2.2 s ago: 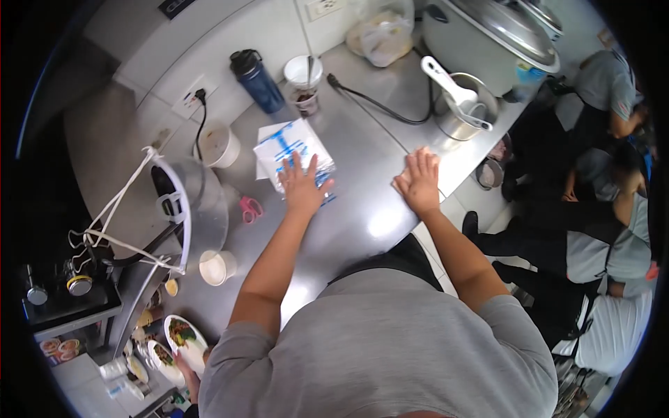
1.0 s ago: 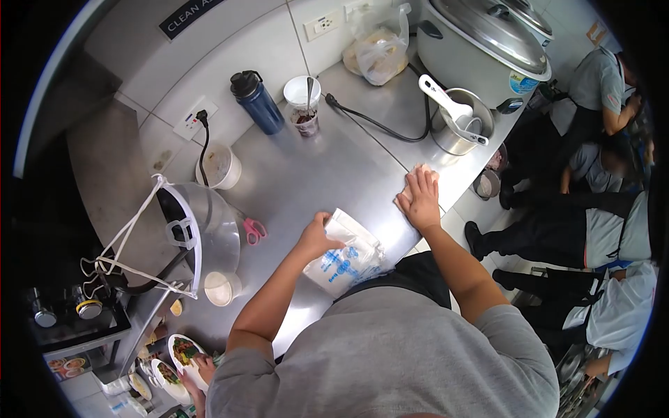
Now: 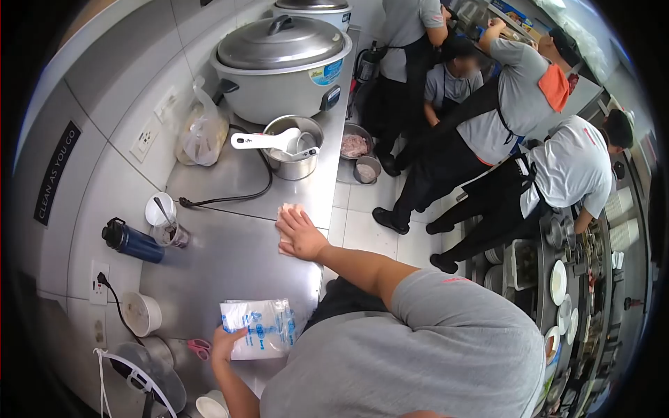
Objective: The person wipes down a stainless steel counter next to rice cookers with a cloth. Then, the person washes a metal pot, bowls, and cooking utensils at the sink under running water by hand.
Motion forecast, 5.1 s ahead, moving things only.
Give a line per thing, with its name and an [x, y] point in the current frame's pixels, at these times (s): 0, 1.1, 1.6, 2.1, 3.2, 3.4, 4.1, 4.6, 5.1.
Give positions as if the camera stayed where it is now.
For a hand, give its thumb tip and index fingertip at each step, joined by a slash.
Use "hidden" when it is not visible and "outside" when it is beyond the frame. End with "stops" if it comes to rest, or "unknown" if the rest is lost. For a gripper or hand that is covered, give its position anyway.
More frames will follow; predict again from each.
pack of white plastic bags with blue print: [258, 328] [250, 372] [350, 405] outside outside outside outside outside outside
left hand: [246, 331]/[243, 323] [261, 390]/[243, 378] [366, 404]/[356, 412] outside outside outside outside outside outside
right hand: [283, 245]/[281, 224] [260, 283]/[246, 270] [350, 397]/[334, 400] outside outside outside outside outside outside

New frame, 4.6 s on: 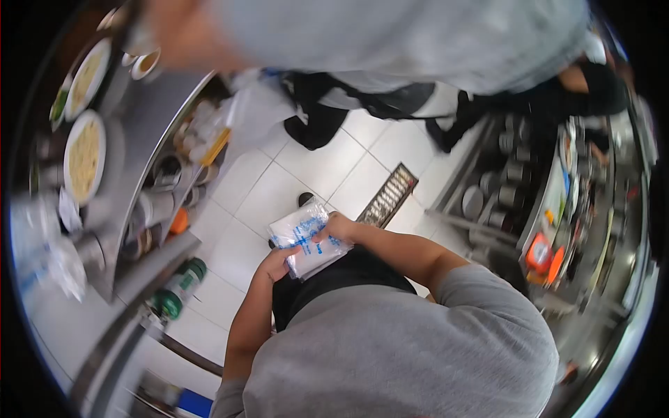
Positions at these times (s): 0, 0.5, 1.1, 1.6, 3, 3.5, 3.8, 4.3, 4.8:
pack of white plastic bags with blue print: [309, 238] [374, 234] [409, 250] [469, 185] [413, 55] [376, 49] [352, 57] hidden hidden
clear plastic storage bin: hidden hidden hidden hidden [315, 60] [339, 65] [347, 57] [325, 47] hidden
left hand: [301, 247]/[302, 239] [337, 165]/[331, 151] [361, 206]/[352, 190] [421, 145]/[413, 142] [311, 62]/[306, 67] [351, 67]/[350, 68] [359, 63]/[354, 64] [324, 40]/[319, 39] [456, 115]/[448, 121]
right hand: [318, 241]/[318, 232] [378, 241]/[376, 235] [409, 257]/[411, 253] [472, 191]/[470, 189] [419, 53]/[414, 54] [380, 43]/[378, 47] [354, 55]/[351, 55] [403, 41]/[395, 43] [482, 43]/[474, 42]

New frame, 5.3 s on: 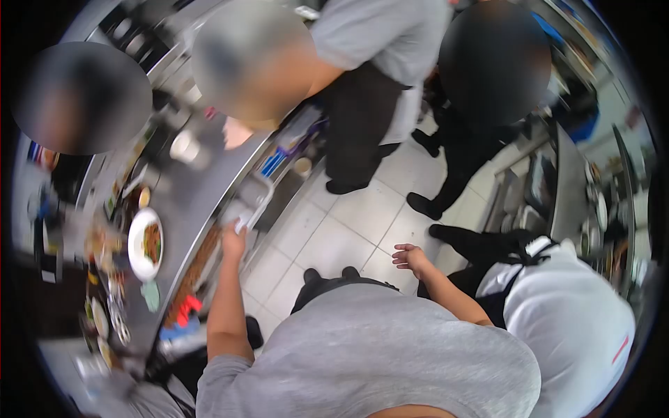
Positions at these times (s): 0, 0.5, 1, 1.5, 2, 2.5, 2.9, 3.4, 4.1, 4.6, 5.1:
pink wiping cloth: [236, 133] [232, 136] [430, 164] [520, 101] [503, 163] [555, 137] [547, 142] [519, 117] outside [401, 6] [401, 6]
left hand: [244, 228]/[237, 220] [246, 139]/[240, 133] [442, 162]/[446, 157] [473, 110]/[469, 108] [541, 120]/[542, 119] [542, 109]/[538, 106] [512, 97]/[508, 99] [484, 104]/[480, 108] [428, 7]/[422, 8] outside outside
right hand: [398, 255]/[396, 248] [422, 270]/[421, 266] [449, 147]/[434, 149] [522, 101]/[531, 90] [510, 147]/[506, 154] [559, 136]/[557, 130] [553, 137]/[550, 133] [522, 106]/[518, 106] outside outside outside

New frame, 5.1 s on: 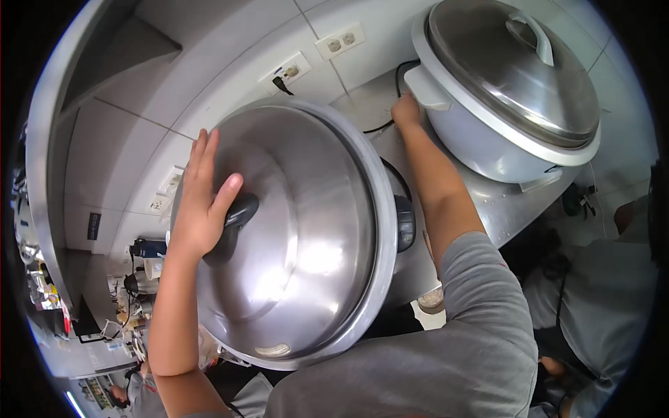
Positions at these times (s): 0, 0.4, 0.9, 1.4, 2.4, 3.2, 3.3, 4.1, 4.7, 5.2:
pink wiping cloth: [429, 246] [429, 246] [505, 217] [407, 107] [450, 253] [528, 213] [499, 227] [456, 197] [366, 102] [400, 151]
left hand: [239, 178]/[215, 134] [241, 173]/[224, 134] [242, 170]/[230, 138] [244, 170]/[235, 143] [241, 169]/[234, 142] [240, 173]/[236, 147] unknown
right hand: [394, 104]/[401, 95] [379, 165]/[376, 159] [481, 204]/[500, 191] [405, 100]/[410, 94] [438, 267]/[433, 257] [513, 199]/[527, 191] [474, 218]/[491, 205] [446, 216]/[460, 191] [345, 107]/[346, 105] [386, 163]/[382, 160]

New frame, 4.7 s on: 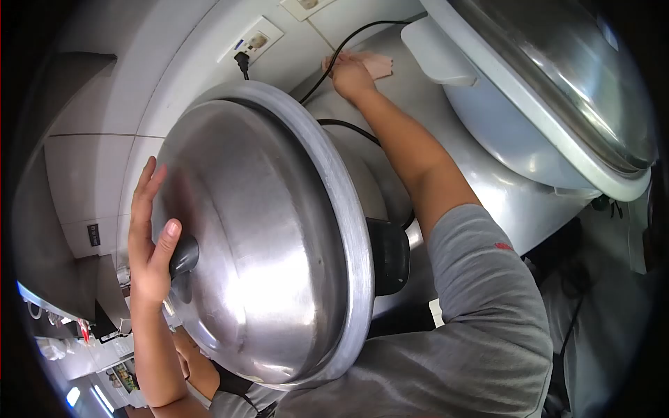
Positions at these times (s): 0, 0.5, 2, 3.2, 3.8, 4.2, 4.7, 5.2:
pink wiping cloth: [362, 66] [403, 128] [437, 236] [485, 265] [485, 265] [485, 265] [485, 265] [537, 202]
steel rice cooker lid with white handle: [570, 73] [570, 73] [570, 73] [560, 26] outside [553, 26] [563, 26] [563, 26]
left hand: [177, 221]/[162, 168] [172, 222]/[161, 176] [160, 227]/[159, 182] [157, 235]/[144, 190] [153, 237]/[143, 192] unknown
right hand: [334, 74]/[336, 72] [385, 148]/[380, 143] [437, 255]/[431, 255] unknown

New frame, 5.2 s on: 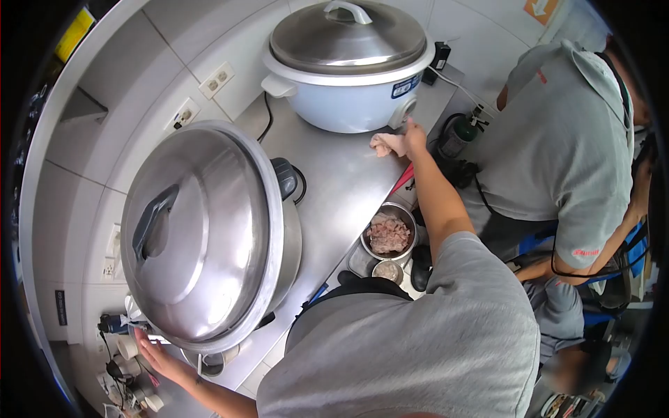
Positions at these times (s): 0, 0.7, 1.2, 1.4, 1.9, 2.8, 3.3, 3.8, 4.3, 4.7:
pink wiping cloth: [390, 144] [366, 163] [347, 177] [318, 241] [268, 336] [232, 326] outside [185, 321] [185, 321] hidden
metal pot with white rice paddle and scoop: [212, 359] [212, 359] [212, 359] [212, 359] [212, 359] [197, 364] [179, 376] outside outside outside
left hand: [142, 343]/[136, 330] [185, 322]/[188, 309] [192, 292]/[195, 283] [195, 285]/[197, 276] [256, 384]/[256, 369] [223, 373]/[213, 368] outside outside outside outside
right hand: [405, 121]/[404, 126] [366, 177]/[366, 159] [348, 199]/[340, 181] [325, 261]/[309, 249] [256, 364]/[243, 349] [217, 357]/[218, 357] [189, 371]/[194, 370] outside outside outside

